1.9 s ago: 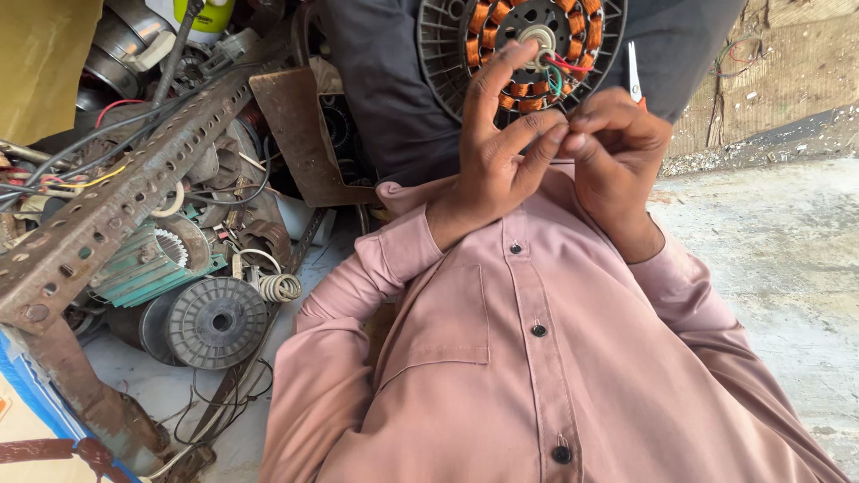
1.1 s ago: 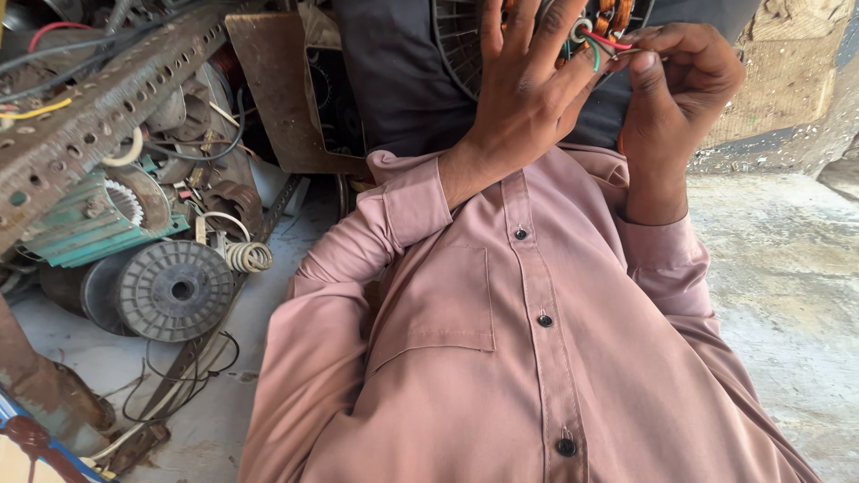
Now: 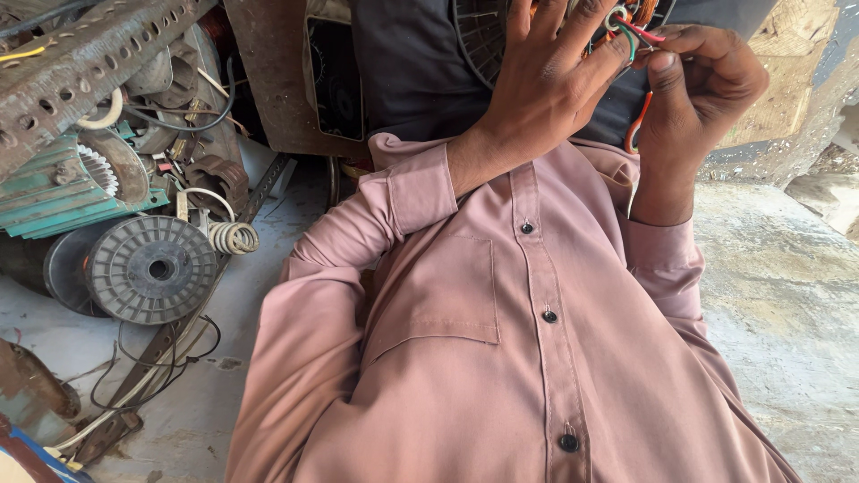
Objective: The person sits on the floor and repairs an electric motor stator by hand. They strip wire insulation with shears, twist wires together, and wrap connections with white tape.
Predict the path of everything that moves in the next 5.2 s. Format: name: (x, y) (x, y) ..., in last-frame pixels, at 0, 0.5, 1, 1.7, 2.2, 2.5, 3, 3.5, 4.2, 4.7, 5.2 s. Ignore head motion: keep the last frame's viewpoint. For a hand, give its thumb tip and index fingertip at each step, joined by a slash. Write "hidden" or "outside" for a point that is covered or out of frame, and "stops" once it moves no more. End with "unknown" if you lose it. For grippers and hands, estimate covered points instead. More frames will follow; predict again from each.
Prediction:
motor stator with copper coils on black disc: (564, 13) (564, 15) (567, 13) (568, 7) (567, 2) outside outside stops
left hand: (621, 59)/(617, 49) (625, 57)/(621, 41) (617, 62)/(615, 36) (616, 57)/(622, 34) stops
right hand: (657, 44)/(666, 47) (649, 46)/(660, 45) (647, 47)/(664, 45) (648, 52)/(661, 49) (641, 46)/(658, 40) (634, 46)/(649, 37) (638, 42)/(645, 38) (634, 42)/(645, 33) (639, 41)/(644, 37) stops

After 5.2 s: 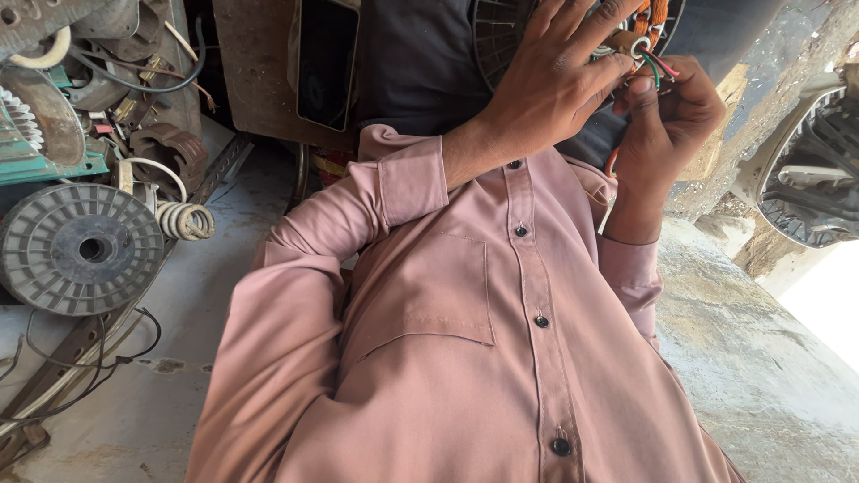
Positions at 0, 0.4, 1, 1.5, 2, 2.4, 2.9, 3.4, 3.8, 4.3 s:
left hand: (617, 75)/(620, 63) (611, 74)/(621, 59) (614, 76)/(609, 71) (621, 80)/(627, 61) (627, 85)/(631, 73) (625, 89)/(638, 68) (591, 95)/(605, 68) (612, 89)/(617, 78) (612, 104)/(615, 75) (502, 43)/(491, 39)
right hand: (638, 73)/(643, 71) (632, 71)/(639, 69) (630, 74)/(636, 72) (654, 77)/(661, 80) (649, 79)/(659, 81) (663, 75)/(664, 72) (654, 81)/(655, 73) (646, 81)/(654, 66) (621, 113)/(625, 109) (688, 126)/(688, 127)

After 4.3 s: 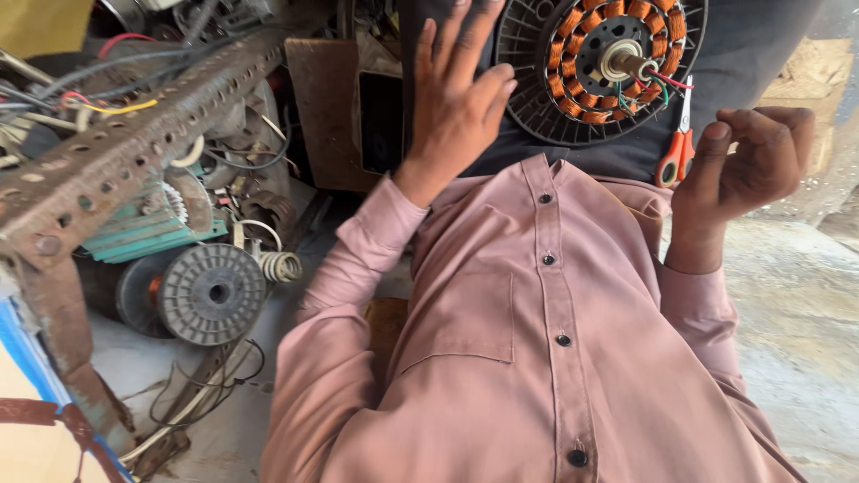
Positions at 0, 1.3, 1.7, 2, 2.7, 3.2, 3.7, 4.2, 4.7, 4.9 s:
motor stator with copper coils on black disc: (600, 48) (582, 48) (593, 50) stops
orange-handled scissors: (682, 137) (668, 140) (644, 208) (514, 158) (506, 138) (513, 132) (515, 137) (554, 201) (677, 132) (660, 151)
small white insulation sleeve piece: hidden (698, 154) hidden hidden hidden hidden (499, 70) (537, 96) (607, 142) (655, 148)
left hand: (516, 80)/(506, 78) (505, 63)/(500, 55) (468, 49)/(469, 34) (462, 72)/(465, 56) (475, 186)/(465, 156) (490, 178)/(474, 154) (494, 179)/(476, 146) (525, 93)/(520, 102) (589, 138)/(593, 151) (637, 152)/(636, 158)
right hand: (718, 118)/(722, 118) (653, 143)/(680, 125) (650, 187)/(634, 135) (518, 133)/(492, 107) (509, 112)/(496, 136) (522, 96)/(498, 121) (524, 145)/(498, 131) (582, 252)/(566, 183) (662, 158)/(702, 124) (649, 155)/(652, 140)

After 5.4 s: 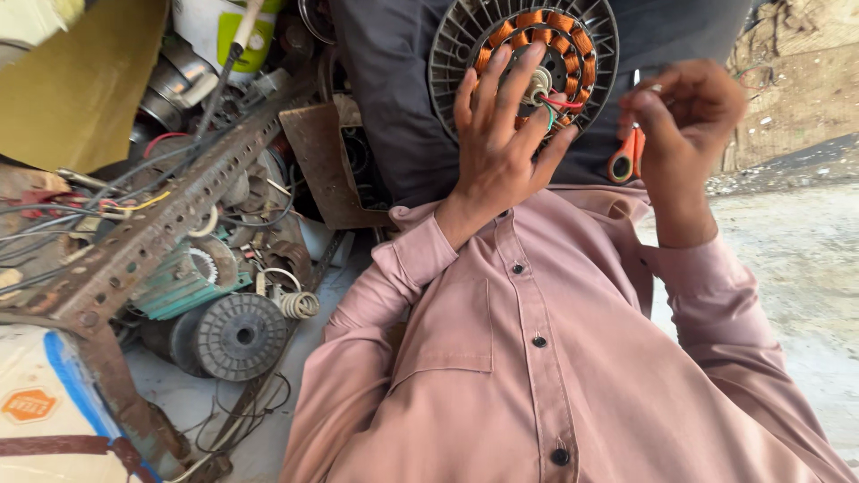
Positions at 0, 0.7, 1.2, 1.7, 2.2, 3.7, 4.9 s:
small white insulation sleeve piece: (654, 90) (602, 81) (602, 84) (600, 85) (599, 88) (601, 88) hidden
left hand: (571, 126)/(552, 105) (557, 105)/(560, 82) (566, 103)/(561, 93) (562, 105)/(558, 90) (559, 103)/(552, 95) (565, 103)/(558, 97) (543, 129)/(546, 104)
right hand: (638, 89)/(652, 94) (596, 86)/(600, 79) (593, 88)/(600, 79) (589, 88)/(596, 81) (590, 89)/(596, 84) (593, 88)/(599, 83) (566, 102)/(573, 98)

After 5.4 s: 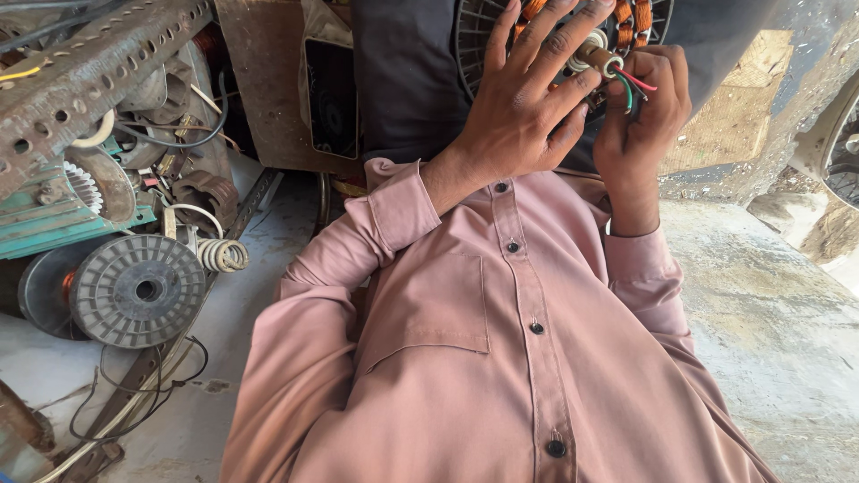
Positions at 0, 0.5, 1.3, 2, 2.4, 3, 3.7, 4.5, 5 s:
motor stator with copper coils on black disc: (565, 30) (564, 32) (566, 33) (571, 32) (580, 11) (592, 25) (595, 11) (596, 18) (604, 18)
left hand: (577, 102)/(592, 77) (579, 99)/(590, 79) (585, 85)/(592, 64) (612, 78)/(630, 42) (577, 110)/(576, 75) (576, 67)/(582, 55) (594, 101)/(609, 88) (605, 90)/(602, 78) (620, 88)/(619, 79)
right hand: (614, 73)/(622, 83) (607, 74)/(622, 80) (609, 86)/(623, 71) (621, 85)/(668, 84) (605, 102)/(623, 94) (633, 99)/(640, 101) (605, 108)/(617, 104) (608, 92)/(644, 84) (607, 93)/(638, 99)

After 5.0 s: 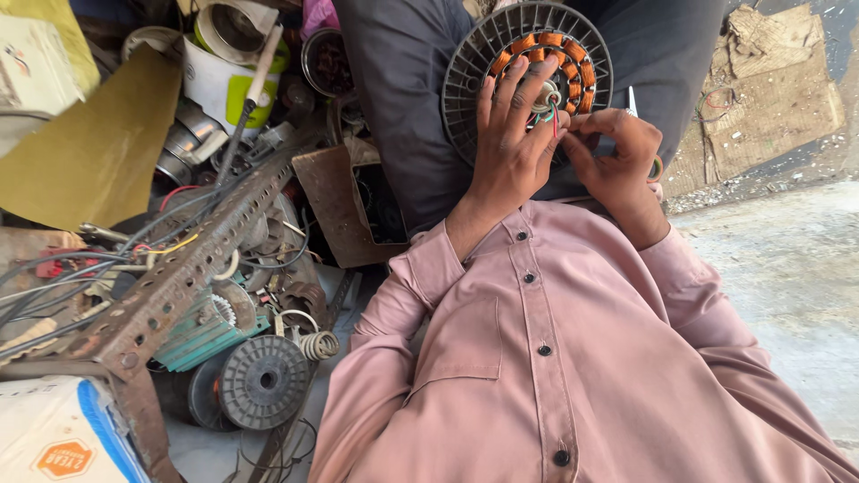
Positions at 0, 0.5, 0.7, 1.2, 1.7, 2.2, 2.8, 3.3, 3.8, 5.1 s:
motor stator with copper coils on black disc: (528, 86) (538, 87) (541, 88) (539, 87) (542, 87) (539, 88) (542, 89) (542, 89) (539, 92) (523, 105)
right hand: (560, 131)/(584, 127) (569, 130)/(597, 131) (575, 125)/(603, 124) (573, 124)/(604, 117) (574, 124)/(603, 115) (570, 126)/(586, 112) (577, 127)/(586, 120) (582, 130)/(589, 129) (585, 140)/(585, 138) (580, 145)/(569, 142)

